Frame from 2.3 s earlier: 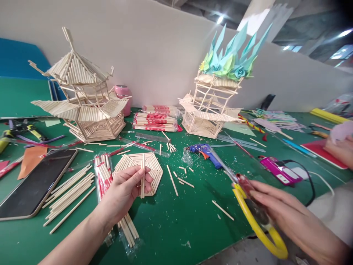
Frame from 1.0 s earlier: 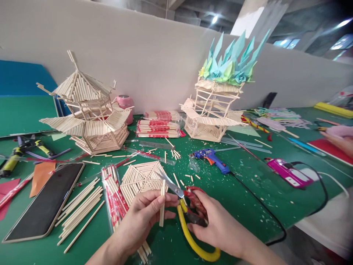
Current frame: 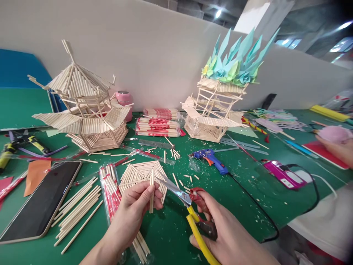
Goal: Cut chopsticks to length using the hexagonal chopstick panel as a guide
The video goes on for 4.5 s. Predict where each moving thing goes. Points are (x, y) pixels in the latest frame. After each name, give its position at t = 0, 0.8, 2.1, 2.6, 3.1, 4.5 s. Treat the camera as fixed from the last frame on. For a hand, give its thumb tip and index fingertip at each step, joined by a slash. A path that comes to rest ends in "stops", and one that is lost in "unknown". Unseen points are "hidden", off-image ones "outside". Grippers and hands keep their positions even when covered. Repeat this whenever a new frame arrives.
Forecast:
red and yellow scissors: (191, 208) (182, 219) (182, 221) (184, 229) (186, 237) (192, 232)
pair of short wooden sticks: (152, 191) (151, 183) (155, 187) (160, 199) (161, 199) (160, 204)
left hand: (157, 186)/(162, 194) (146, 193)/(155, 179) (150, 197)/(159, 187) (154, 207)/(160, 196) (155, 206)/(163, 201) (163, 204)/(164, 217)
right hand: (192, 233)/(191, 196) (178, 249)/(180, 203) (176, 238)/(179, 208) unknown

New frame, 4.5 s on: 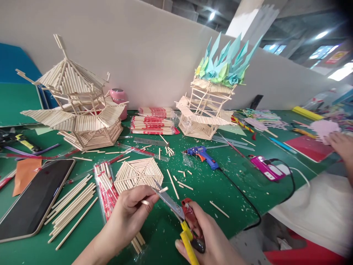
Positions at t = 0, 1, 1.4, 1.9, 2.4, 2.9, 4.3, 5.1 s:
pair of short wooden sticks: (154, 196) (153, 195) (154, 194) (155, 197) (155, 195) (153, 196) (152, 196) (149, 201)
left hand: (157, 196)/(158, 207) (158, 195)/(158, 207) (159, 193)/(158, 203) (161, 197)/(156, 212) (162, 195)/(159, 209) (160, 197)/(156, 211) (156, 192)/(158, 200) (155, 194)/(158, 199)
right hand: (179, 240)/(178, 213) (176, 241)/(178, 212) (178, 239)/(176, 216) (180, 246)/(177, 221) (179, 241)/(179, 221) (179, 241)/(179, 221) (181, 235)/(182, 223) (197, 243)/(180, 229)

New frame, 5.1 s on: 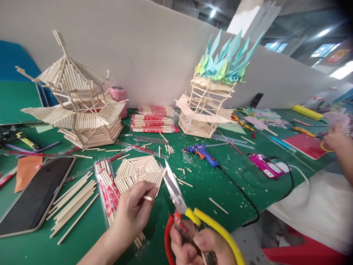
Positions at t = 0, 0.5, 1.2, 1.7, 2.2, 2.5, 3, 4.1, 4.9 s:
red and yellow scissors: (185, 212) (204, 194) (203, 182) (205, 180) stops
pair of short wooden sticks: (149, 197) (145, 185) (141, 184) (146, 192) (146, 191) (144, 190) (148, 193) (150, 195) (154, 197)
single short wooden stick: (173, 181) (173, 181) (173, 181) (175, 183) (165, 176) (180, 144) (156, 192) (155, 196) (158, 196)
left hand: (155, 191)/(158, 195) (150, 186)/(154, 180) (147, 174)/(151, 175) (152, 180)/(153, 178) (152, 180)/(151, 179) (150, 177)/(148, 178) (155, 179)/(154, 183) (156, 181)/(158, 185) (161, 185)/(167, 190)
right hand: (196, 238)/(180, 225) (199, 202)/(204, 191) (206, 191)/(209, 177) (168, 170)/(172, 170) (168, 175)/(169, 176) (187, 135)/(187, 137) (151, 182)/(154, 177) (149, 179)/(152, 180) (150, 176)/(155, 177)

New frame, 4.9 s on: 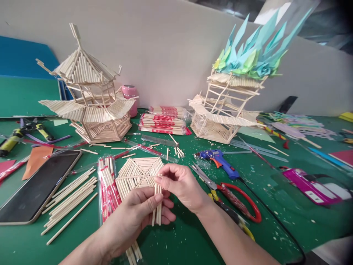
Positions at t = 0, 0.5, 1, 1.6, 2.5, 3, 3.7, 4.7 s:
pair of short wooden sticks: (156, 206) (155, 201) (161, 193) (168, 212) (169, 211) (166, 211) (167, 209) (168, 208)
single short wooden stick: (160, 206) (157, 204) (164, 195) (171, 214) (168, 217) (161, 216) (155, 210) (155, 208)
left hand: (166, 192)/(172, 199) (163, 189)/(169, 197) (170, 207)/(167, 224) (175, 225)/(180, 229) (101, 205)/(103, 198) (80, 214)/(74, 210) (75, 215)/(69, 221) (68, 204)/(69, 206)
right hand: (153, 179)/(159, 180) (154, 177)/(158, 178) (156, 199)/(160, 207) (162, 221)/(163, 221) (162, 217)/(164, 223) (159, 213)/(163, 223) (160, 212)/(162, 220) (160, 210)/(163, 219)

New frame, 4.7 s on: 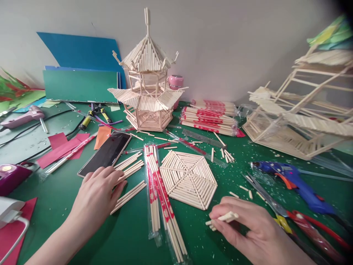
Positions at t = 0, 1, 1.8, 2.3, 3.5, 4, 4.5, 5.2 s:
left hand: (125, 178)/(123, 180) (127, 181)/(121, 185) (129, 179)/(124, 184) (129, 183)/(123, 189) (129, 173)/(124, 174) (128, 173)/(122, 178) (129, 174)/(124, 178) (122, 168)/(121, 174)

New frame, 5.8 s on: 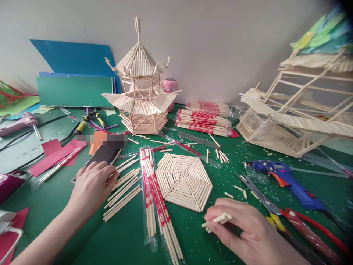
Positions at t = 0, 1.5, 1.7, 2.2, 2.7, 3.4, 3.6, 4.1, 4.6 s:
pair of short wooden sticks: (217, 219) (212, 248) (199, 234) outside stops
single short wooden stick: (223, 221) (216, 248) (203, 235) (209, 248) stops
chopsticks in red-printed wrapper: hidden hidden hidden (156, 196) (154, 185) (171, 178) (186, 170) (253, 237) (280, 242)
pile of loose cut chopsticks: (122, 185) (128, 175) (129, 174) (119, 185) stops
left hand: (117, 171)/(116, 178) (135, 197)/(141, 187) (131, 191)/(136, 183) (146, 188)/(146, 182) (166, 222)/(166, 208) (163, 220)/(164, 206) (158, 212)/(162, 204) (209, 254)/(215, 236) outside
right hand: (210, 219)/(212, 231) (195, 234)/(218, 256) (188, 232)/(205, 243) (177, 198)/(178, 198) (145, 161)/(149, 158) (157, 138)/(157, 141) (179, 123)/(179, 129) (292, 162)/(276, 165) (313, 209)/(293, 205)

